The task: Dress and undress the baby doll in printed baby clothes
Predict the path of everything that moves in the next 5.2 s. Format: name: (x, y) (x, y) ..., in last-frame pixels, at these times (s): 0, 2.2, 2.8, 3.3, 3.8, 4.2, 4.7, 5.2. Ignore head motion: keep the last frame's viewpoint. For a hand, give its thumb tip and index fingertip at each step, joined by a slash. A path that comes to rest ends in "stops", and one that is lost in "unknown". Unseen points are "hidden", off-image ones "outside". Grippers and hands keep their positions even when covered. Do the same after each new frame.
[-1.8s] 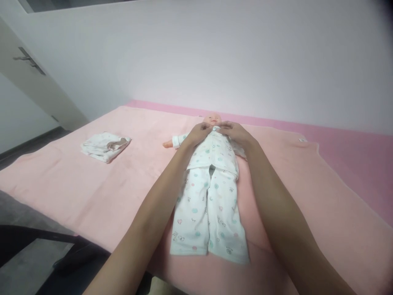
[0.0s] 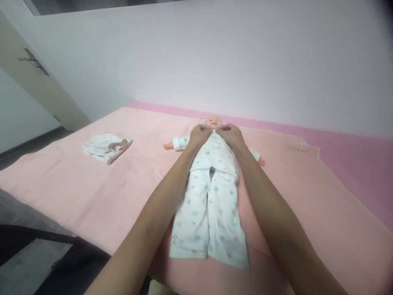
left hand: (214, 131)/(209, 130) (174, 146)/(173, 148) (172, 148)/(172, 150) (185, 158)/(182, 154) (194, 194)/(197, 179) (192, 178)/(192, 171) (185, 173)/(183, 172) (189, 178)/(186, 175)
right hand: (216, 131)/(219, 129) (266, 162)/(267, 160) (259, 165)/(263, 164) (257, 173)/(263, 165) (241, 206)/(242, 193) (236, 195)/(241, 184) (239, 190)/(254, 201) (240, 194)/(250, 205)

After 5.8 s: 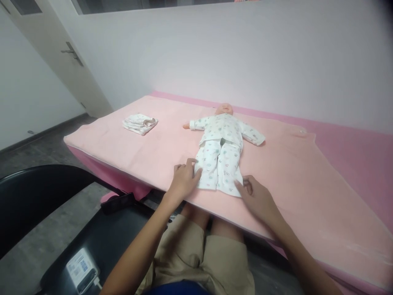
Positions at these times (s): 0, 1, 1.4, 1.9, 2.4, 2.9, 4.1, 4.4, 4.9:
left hand: (200, 168)/(198, 163) (197, 173)/(196, 168) (194, 177)/(194, 171) (194, 181)/(193, 172) (189, 189)/(195, 180) (189, 189)/(193, 182) (224, 194)/(222, 193) (221, 196)/(220, 193) (222, 123)/(218, 123)
right hand: (236, 182)/(242, 188) (246, 185)/(258, 198) (249, 190)/(258, 199) (210, 191)/(215, 186) (208, 190)/(211, 188) (217, 191)/(215, 191) (245, 201)/(246, 202) (247, 199)/(248, 198) (231, 128)/(235, 125)

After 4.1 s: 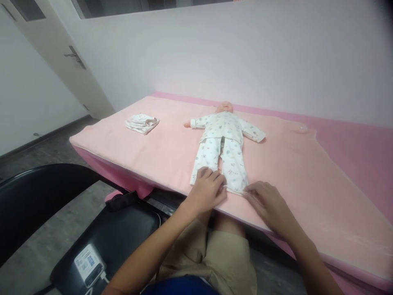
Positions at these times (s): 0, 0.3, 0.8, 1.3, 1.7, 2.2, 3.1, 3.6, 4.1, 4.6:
left hand: (224, 188)/(223, 188) (221, 190)/(221, 188) (222, 120)/(218, 121) (225, 122)/(222, 127) stops
right hand: (246, 195)/(247, 196) (247, 192)/(249, 192) (231, 125)/(235, 122) (224, 126)/(228, 131) stops

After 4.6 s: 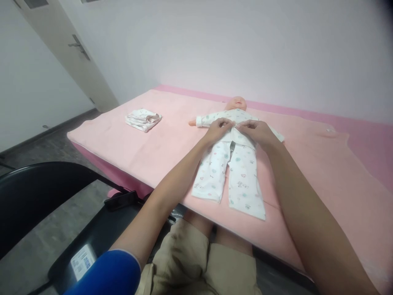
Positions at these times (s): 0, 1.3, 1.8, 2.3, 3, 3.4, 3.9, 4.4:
left hand: (235, 123)/(231, 127) (237, 111)/(232, 117) (238, 110)/(232, 116) (238, 110)/(229, 117) (236, 110)/(231, 117) (236, 106)/(230, 111) stops
right hand: (236, 128)/(238, 129) (236, 113)/(238, 117) (236, 114)/(237, 117) (237, 114)/(239, 116) (235, 112)/(239, 115) (237, 108)/(238, 112) stops

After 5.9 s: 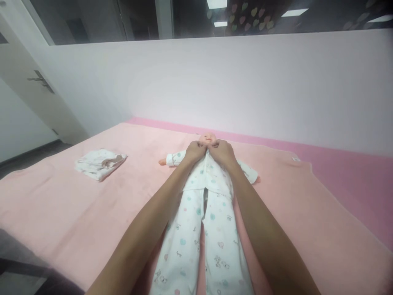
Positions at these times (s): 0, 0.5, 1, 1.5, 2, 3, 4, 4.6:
white printed baby pants: (203, 239) (203, 239) (203, 239) (203, 239) (203, 239) (204, 244) (206, 258) (204, 277)
left hand: (206, 147)/(203, 151) (207, 146)/(206, 151) (205, 150)/(200, 147) (200, 192)/(194, 191) (149, 178)/(145, 186) (194, 202)/(186, 189) (191, 260)/(185, 212) outside/(181, 237)
right hand: (208, 147)/(209, 147) (213, 145)/(212, 151) (211, 150)/(215, 144) (213, 195)/(215, 195) (268, 199)/(278, 210) (225, 217)/(232, 200) (223, 258)/(227, 215) outside/(224, 231)

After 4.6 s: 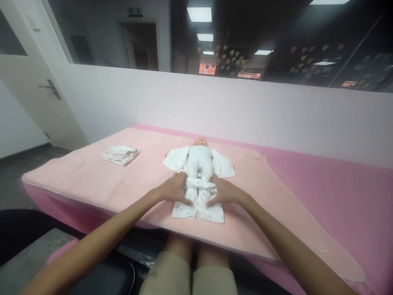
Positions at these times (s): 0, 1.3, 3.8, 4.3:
white printed baby pants: (199, 199) (202, 221) hidden (259, 278)
left hand: (193, 206)/(187, 185) (185, 227)/(183, 219) (248, 88)/(225, 107) (257, 113)/(256, 119)
right hand: (208, 207)/(209, 184) (218, 226)/(221, 230) unknown

